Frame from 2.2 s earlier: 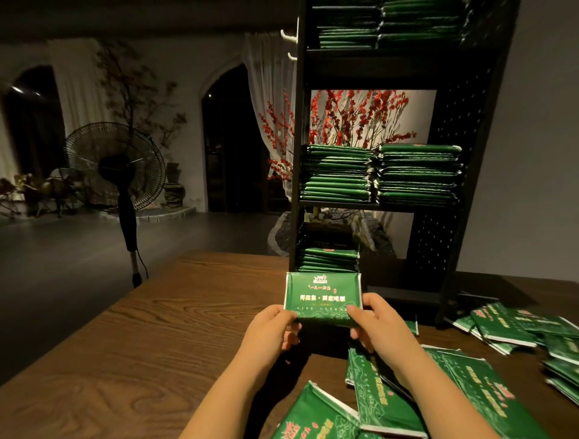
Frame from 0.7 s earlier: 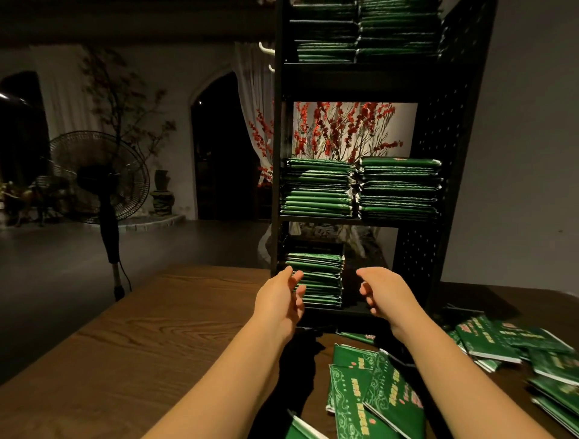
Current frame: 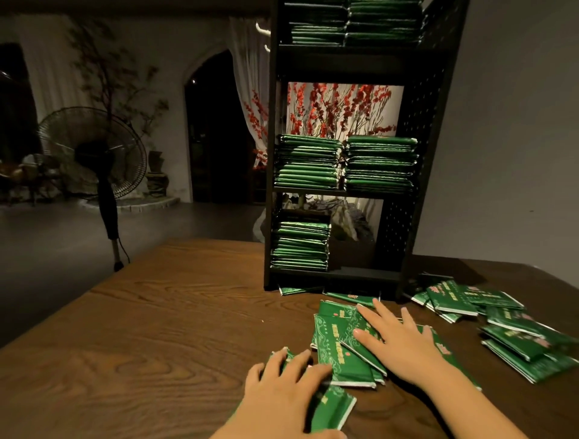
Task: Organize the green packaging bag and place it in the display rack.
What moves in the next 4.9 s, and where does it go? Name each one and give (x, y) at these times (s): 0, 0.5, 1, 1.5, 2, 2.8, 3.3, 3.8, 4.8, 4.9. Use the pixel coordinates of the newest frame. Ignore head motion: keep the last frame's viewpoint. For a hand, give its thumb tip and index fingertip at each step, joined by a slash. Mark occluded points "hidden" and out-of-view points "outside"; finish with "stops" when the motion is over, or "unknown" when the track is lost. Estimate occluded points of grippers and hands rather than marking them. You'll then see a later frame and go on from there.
stack of green packets: (338, 310) (338, 310) (328, 310) (325, 304) (324, 316) (325, 286) (323, 300) (325, 307) (363, 268) (363, 268)
stack of green packets: hidden hidden hidden hidden hidden (320, 339) (329, 358) stops
left hand: (356, 434)/(339, 361) (296, 340)/(283, 346) (304, 300)/(299, 283) (304, 303)/(302, 301) (293, 308)/(278, 298) (305, 294)/(299, 273) (298, 302)/(294, 286) (299, 311)/(297, 303) (331, 273)/(334, 282) (334, 276)/(339, 283)
right hand: (352, 329)/(355, 304) (322, 330)/(332, 317) (343, 312)/(353, 297) (346, 326)/(349, 328) (357, 318)/(373, 298) (349, 299)/(349, 287) (347, 298)/(346, 283) (342, 316)/(336, 300) (387, 278)/(381, 276) (385, 278)/(378, 275)

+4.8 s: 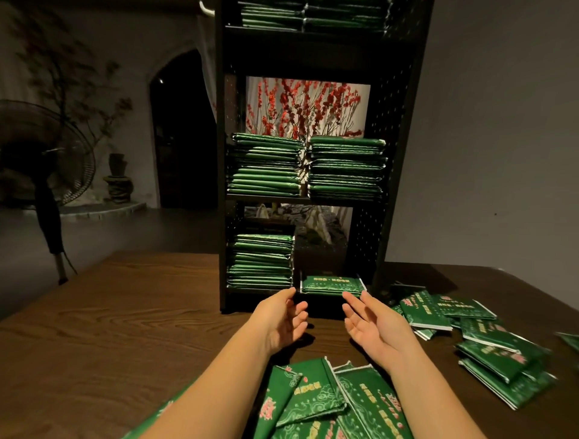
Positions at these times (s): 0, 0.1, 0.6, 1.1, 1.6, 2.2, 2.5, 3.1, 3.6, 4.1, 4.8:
stack of green packets: (375, 405) (375, 405) (375, 405) (375, 405) (359, 402) (367, 336) (321, 345) (328, 336) (328, 335) (326, 308) (334, 275)
stack of green packets: (301, 394) (301, 394) (301, 394) (301, 394) (307, 379) (312, 404) (301, 408) stops
left hand: (296, 291)/(299, 303) (300, 294)/(305, 304) (309, 294)/(316, 293) (300, 313)/(299, 321) (304, 383)/(290, 351) (309, 400)/(303, 364) (315, 344)/(300, 318) (308, 340)/(308, 324) (301, 343)/(306, 326) (296, 325)/(298, 328) (310, 276)/(319, 281)
right hand: (357, 294)/(351, 292) (355, 295)/(348, 291) (354, 295)/(350, 288) (352, 329)/(351, 325) (327, 436)/(371, 380) (372, 340)/(372, 319) (323, 351)/(315, 340) (359, 365)/(359, 344) (346, 359)/(345, 347) (358, 327)/(367, 340) (361, 277)/(347, 285)

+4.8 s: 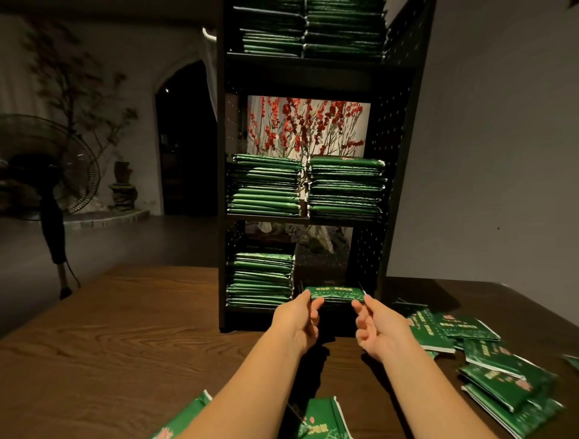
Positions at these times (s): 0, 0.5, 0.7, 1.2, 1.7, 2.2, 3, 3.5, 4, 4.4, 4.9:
stack of green packets: (321, 420) (321, 420) (321, 420) (321, 420) outside (225, 434) (315, 408) (321, 361) (319, 361) stops
left hand: (310, 295)/(319, 300) (324, 313)/(323, 313) (324, 316)/(325, 323) (262, 368)/(265, 378) outside/(137, 423) (200, 432)/(190, 409) (306, 411)/(301, 376) (305, 352)/(289, 325) (294, 361)/(302, 332) (293, 358)/(282, 331) (292, 380)/(286, 359)
right hand: (362, 296)/(348, 304) (357, 298)/(358, 295) (366, 300)/(366, 295) (282, 369)/(280, 372) outside/(172, 424) outside/(246, 382) (318, 405)/(339, 351) (335, 362)/(344, 326) (332, 362)/(333, 350) (328, 367)/(338, 325) (330, 375)/(344, 334)

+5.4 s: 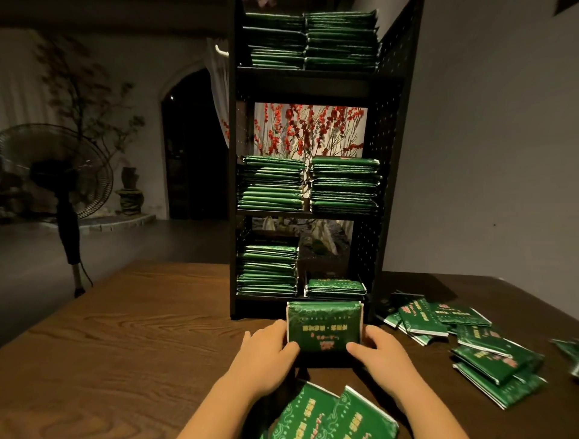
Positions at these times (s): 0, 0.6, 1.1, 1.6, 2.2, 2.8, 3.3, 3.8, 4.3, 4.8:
stack of green packets: (324, 327) (336, 271) (336, 275) stops
stack of green packets: (333, 416) (333, 416) (333, 416) (333, 416) (312, 420) (302, 381) (314, 384) (306, 361) (303, 359) (302, 357)
left hand: (294, 337)/(295, 341) (312, 277)/(320, 282) (314, 272)/(323, 283) (314, 292)/(319, 298) (268, 391)/(255, 366) (291, 363)/(299, 354) (292, 393)/(276, 332) (271, 349)/(259, 313) (260, 347)/(270, 331) (274, 370)/(277, 326)
right hand: (345, 342)/(346, 340) (352, 280)/(352, 289) (352, 278)/(352, 283) (349, 302)/(342, 303) (313, 406)/(330, 372) (298, 363)/(314, 341) (335, 355)/(333, 336) (326, 358)/(323, 339) (324, 346)/(323, 344) (319, 361)/(328, 320)

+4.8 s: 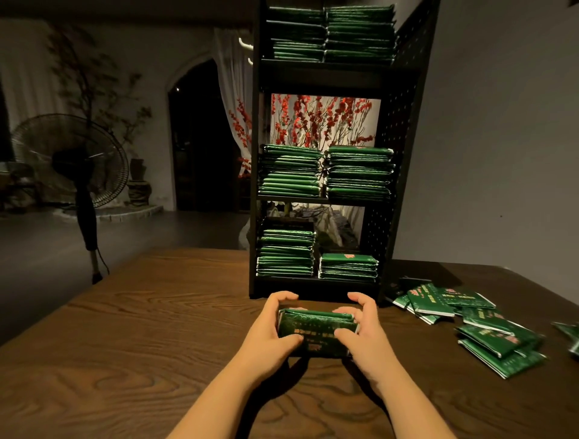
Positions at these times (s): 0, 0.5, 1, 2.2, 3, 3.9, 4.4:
stack of green packets: (317, 332) (316, 327) (323, 308) (352, 251) stops
loose pile of green packets: (475, 321) (475, 321) (475, 321) (475, 321) (475, 321) (477, 328) (489, 336)
loose pile of green packets: (570, 337) (570, 337) (570, 337) (570, 337) (570, 337) outside outside
left hand: (295, 339)/(298, 300) (293, 344)/(287, 332) (296, 326)/(300, 325) (336, 249)/(342, 254) (449, 292)/(450, 296) (513, 335)/(477, 301) (531, 343)/(494, 308)
right hand: (335, 333)/(344, 297) (333, 345)/(338, 328) (344, 328)/(350, 317) (367, 252)/(359, 258) (455, 290)/(451, 293) (578, 343)/outside (552, 332)/(559, 320)

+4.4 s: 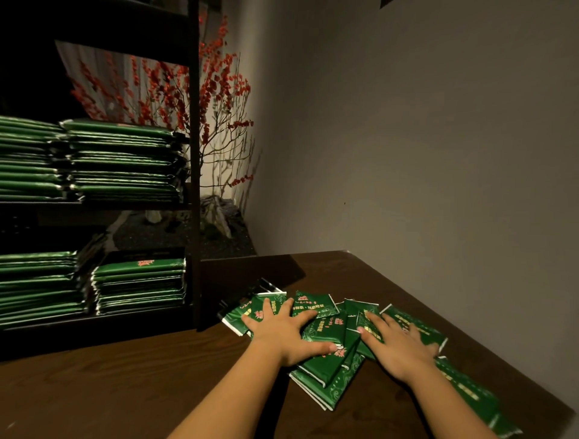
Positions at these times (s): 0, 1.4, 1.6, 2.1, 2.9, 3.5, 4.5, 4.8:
loose pile of green packets: (312, 339) outside outside outside outside stops
loose pile of green packets: (407, 344) (300, 415) (240, 421) outside outside stops
stack of green packets: hidden hidden hidden hidden (155, 368) (225, 363) (195, 324) (84, 355)
left hand: (337, 347)/(317, 309) outside/(181, 395) outside/(104, 417) outside (160, 396)/(175, 347) (202, 391)/(207, 377) (145, 300)/(164, 314) (51, 367)/(51, 339)
right hand: (358, 326)/(369, 309) (237, 407)/(247, 363) (170, 424)/(185, 375) (108, 378)/(103, 381) (214, 350)/(223, 315) (232, 355)/(245, 341) (213, 317)/(219, 305) (114, 350)/(122, 330)

